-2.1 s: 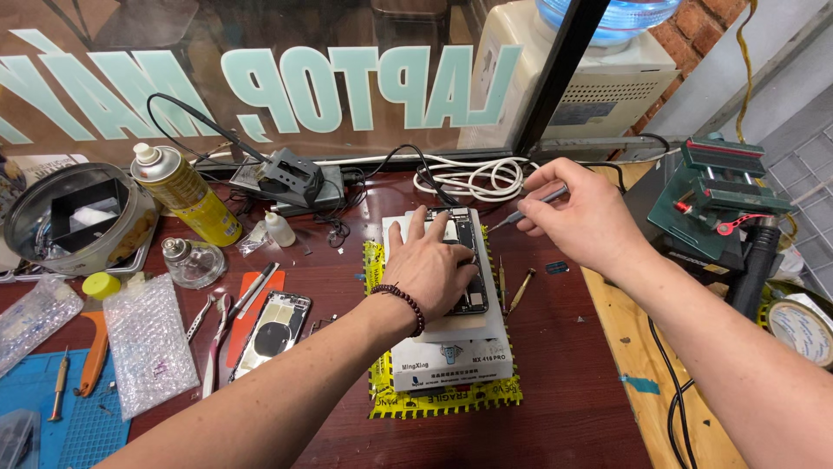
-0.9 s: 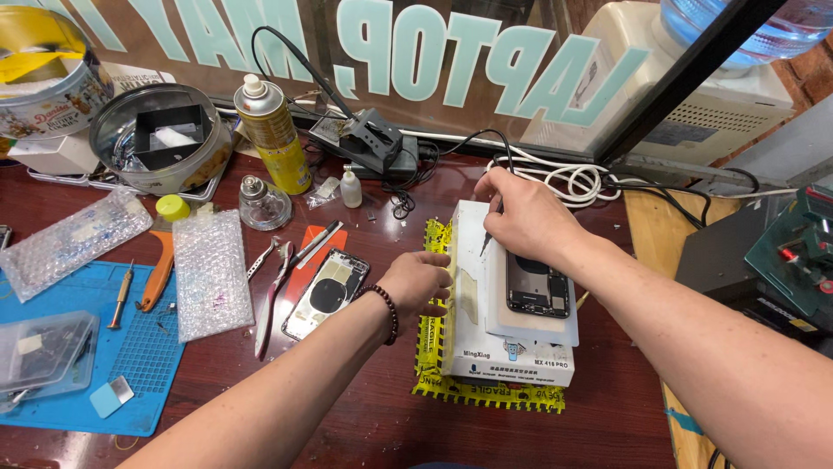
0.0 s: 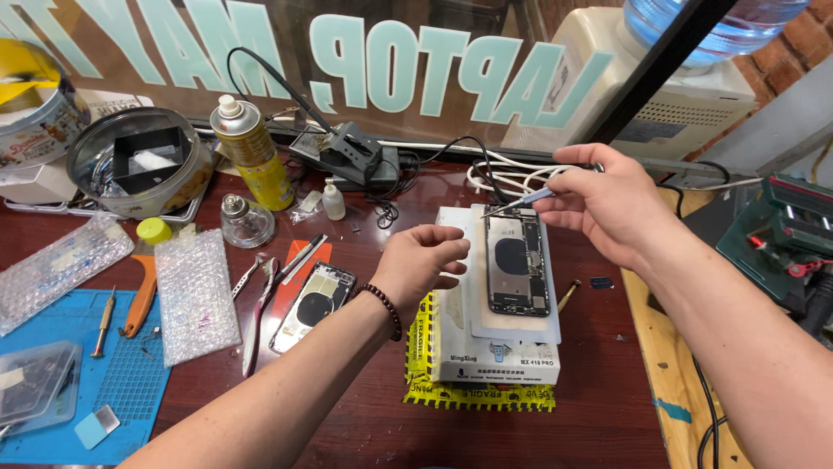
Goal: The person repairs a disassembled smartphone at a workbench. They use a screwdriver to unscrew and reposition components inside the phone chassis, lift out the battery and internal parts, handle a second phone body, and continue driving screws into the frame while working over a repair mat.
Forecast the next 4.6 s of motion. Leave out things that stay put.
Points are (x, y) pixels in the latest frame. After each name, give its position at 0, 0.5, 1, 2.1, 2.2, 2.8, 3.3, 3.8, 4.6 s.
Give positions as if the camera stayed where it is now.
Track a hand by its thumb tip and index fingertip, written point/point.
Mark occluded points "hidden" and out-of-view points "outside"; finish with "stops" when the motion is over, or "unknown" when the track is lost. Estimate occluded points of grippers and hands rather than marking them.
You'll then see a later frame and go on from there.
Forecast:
silver-grey precision screwdriver: (543, 193) (690, 219) (739, 237) (757, 268) (762, 274) (756, 322) (736, 330) (775, 353) (803, 403)
left hand: (465, 246)/(463, 240) (631, 242)/(618, 246) (662, 257)/(646, 260) (660, 285)/(642, 285) (666, 290)/(649, 290) (660, 334)/(642, 331) (650, 342)/(637, 340) (673, 366)/(658, 361) (683, 405)/(669, 401)
right hand: (554, 175)/(553, 157) (714, 208)/(704, 189) (766, 226)/(753, 205) (777, 261)/(770, 233) (783, 266)/(775, 238) (776, 315)/(764, 285) (761, 324)/(748, 295) (794, 345)/(783, 315) (820, 398)/(814, 361)

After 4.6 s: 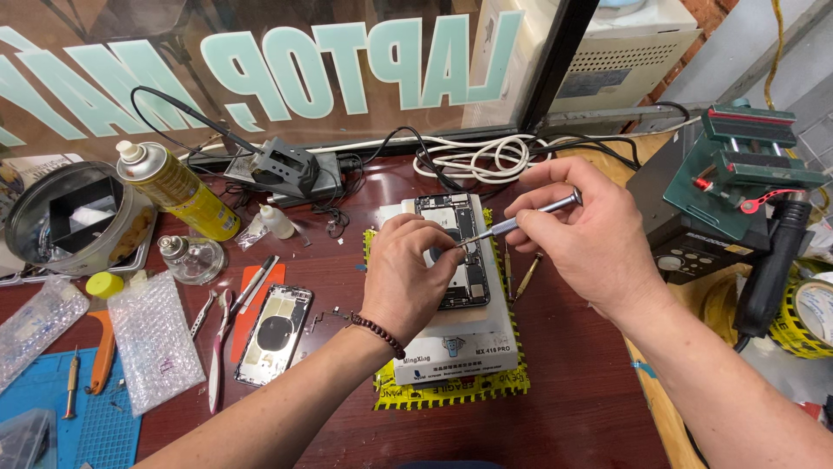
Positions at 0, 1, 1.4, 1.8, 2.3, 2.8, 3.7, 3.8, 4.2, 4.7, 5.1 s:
silver-grey precision screwdriver: (519, 220) (513, 222) (510, 209) (489, 161) (452, 159) (438, 158) (454, 175) (460, 175) (482, 177) (506, 177) (508, 180)
left hand: (460, 253)/(450, 253) (454, 258)/(446, 254) (432, 252)/(431, 239) (409, 206)/(437, 190) (388, 198)/(420, 187) (400, 204)/(409, 184) (417, 221)/(425, 199) (422, 222)/(430, 200) (439, 223)/(447, 201) (466, 220)/(462, 204) (463, 219)/(464, 205)
right hand: (525, 211)/(524, 185) (514, 211)/(514, 186) (511, 199)/(512, 175) (485, 153)/(489, 134) (449, 151)/(452, 129) (436, 148)/(438, 128) (452, 164)/(454, 145) (459, 164)/(460, 144) (481, 167)/(483, 146) (510, 162)/(512, 144) (509, 167)/(513, 148)

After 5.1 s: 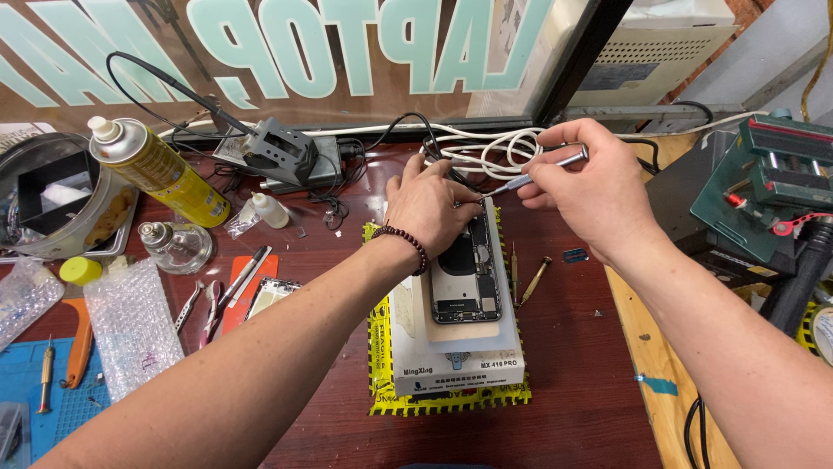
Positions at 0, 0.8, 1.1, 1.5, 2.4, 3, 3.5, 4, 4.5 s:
silver-grey precision screwdriver: (530, 177) (525, 175) (526, 176) (523, 174) (510, 150) (502, 137) (499, 138) (482, 123) (485, 126)
left hand: (475, 214)/(477, 198) (472, 213)/(475, 198) (473, 215)/(476, 198) (471, 213)/(474, 197) (466, 215)/(466, 178) (463, 197)/(463, 168) (462, 196)/(463, 167) (465, 190)/(466, 168) (466, 190)/(470, 168)
right hand: (533, 163)/(538, 142) (530, 164)/(535, 142) (529, 164)/(534, 143) (526, 164)/(532, 142) (514, 149)/(517, 119) (506, 137)/(507, 110) (504, 136)/(502, 110) (479, 126)/(480, 107) (484, 128)/(486, 109)

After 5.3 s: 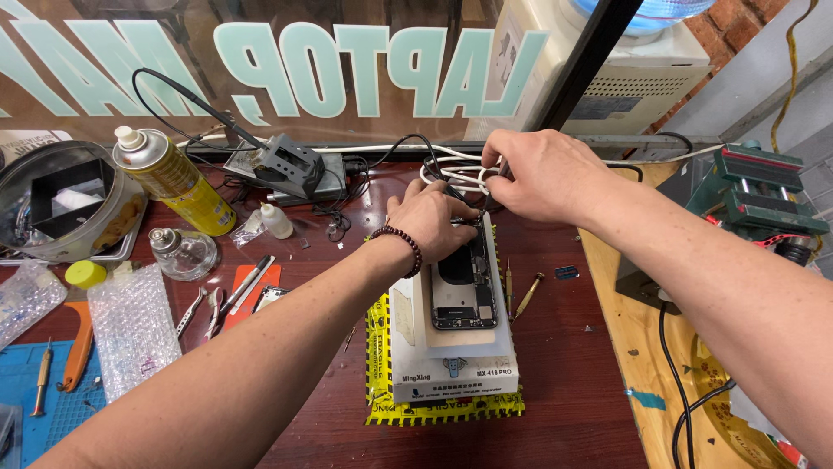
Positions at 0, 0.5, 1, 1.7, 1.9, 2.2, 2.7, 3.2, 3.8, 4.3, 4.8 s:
silver-grey precision screwdriver: (496, 182) (492, 178) (578, 300) (554, 322) (539, 332) (512, 350) stops
opened black iPhone chassis with logic board: (461, 270) (461, 270) (458, 266) (457, 267) (457, 263) (438, 225) (438, 257) (421, 257) (421, 255) (421, 252) (414, 248)
left hand: (471, 239)/(475, 217) (469, 235)/(472, 213) (463, 232)/(438, 197) (495, 267)/(430, 191) (489, 258)/(411, 190) (452, 208)/(414, 191) (406, 211)/(478, 236) (388, 214)/(468, 237) (384, 216)/(449, 235) (388, 211)/(450, 235) (378, 206)/(452, 230)
right hand: (494, 184)/(493, 162) (491, 179)/(486, 157) (582, 302)/(581, 302) (550, 319)/(563, 306) (530, 281)/(534, 284) (512, 252)/(518, 241) (468, 258)/(455, 188) (492, 247)/(480, 183) (412, 331)/(398, 250) (423, 323)/(409, 248) (446, 326)/(431, 242)

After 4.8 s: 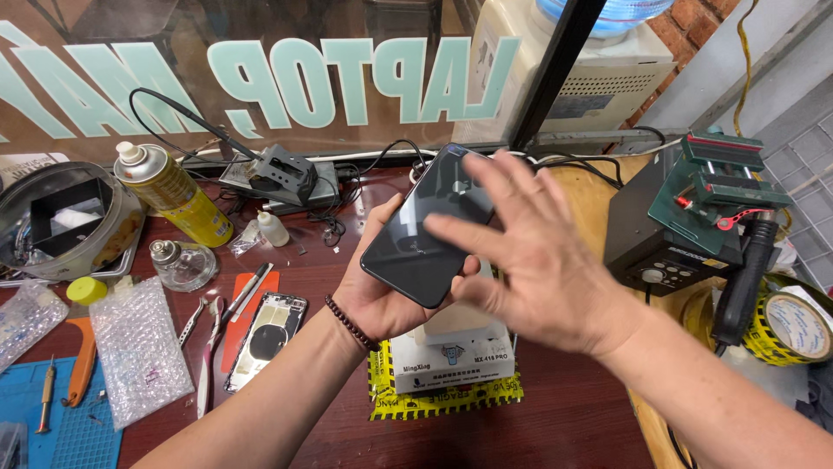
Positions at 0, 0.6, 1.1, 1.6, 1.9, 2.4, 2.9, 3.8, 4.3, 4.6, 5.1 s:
opened black iPhone chassis with logic board: (431, 227) (431, 248) (442, 251) (441, 254) (427, 231) (439, 229) (437, 267) (432, 278) stops
left hand: (395, 191)/(465, 208) (401, 211)/(468, 229) (412, 213)/(479, 232) (415, 214)/(477, 232) (390, 199)/(449, 211) (449, 218)/(404, 202) (408, 259)/(397, 241) (429, 343)/(385, 254) (431, 348)/(393, 263) stops
right hand: (471, 284)/(448, 218) (477, 184)/(478, 142) (500, 186)/(509, 135) (479, 224)/(476, 164) (436, 341)/(422, 272) (479, 245)/(463, 226) (469, 289)/(461, 264) (470, 272)/(458, 251) (457, 277)/(460, 272) stops

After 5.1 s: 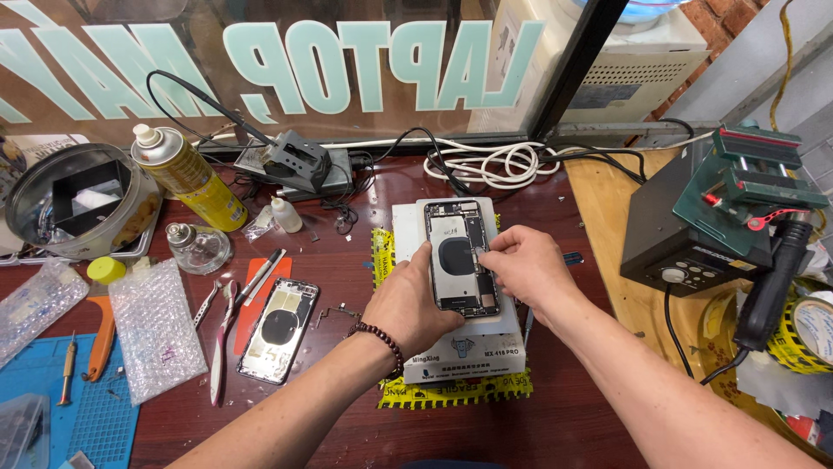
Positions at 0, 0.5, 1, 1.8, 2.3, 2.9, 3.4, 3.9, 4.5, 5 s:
right hand: (480, 258)/(488, 256) (480, 266)/(487, 255) (481, 270)/(490, 253) (477, 259)/(489, 256) (479, 258)/(491, 256) (480, 257)/(491, 256) (480, 259)/(491, 256) (478, 259)/(489, 256) (479, 266)/(489, 260) (466, 240)/(464, 220)

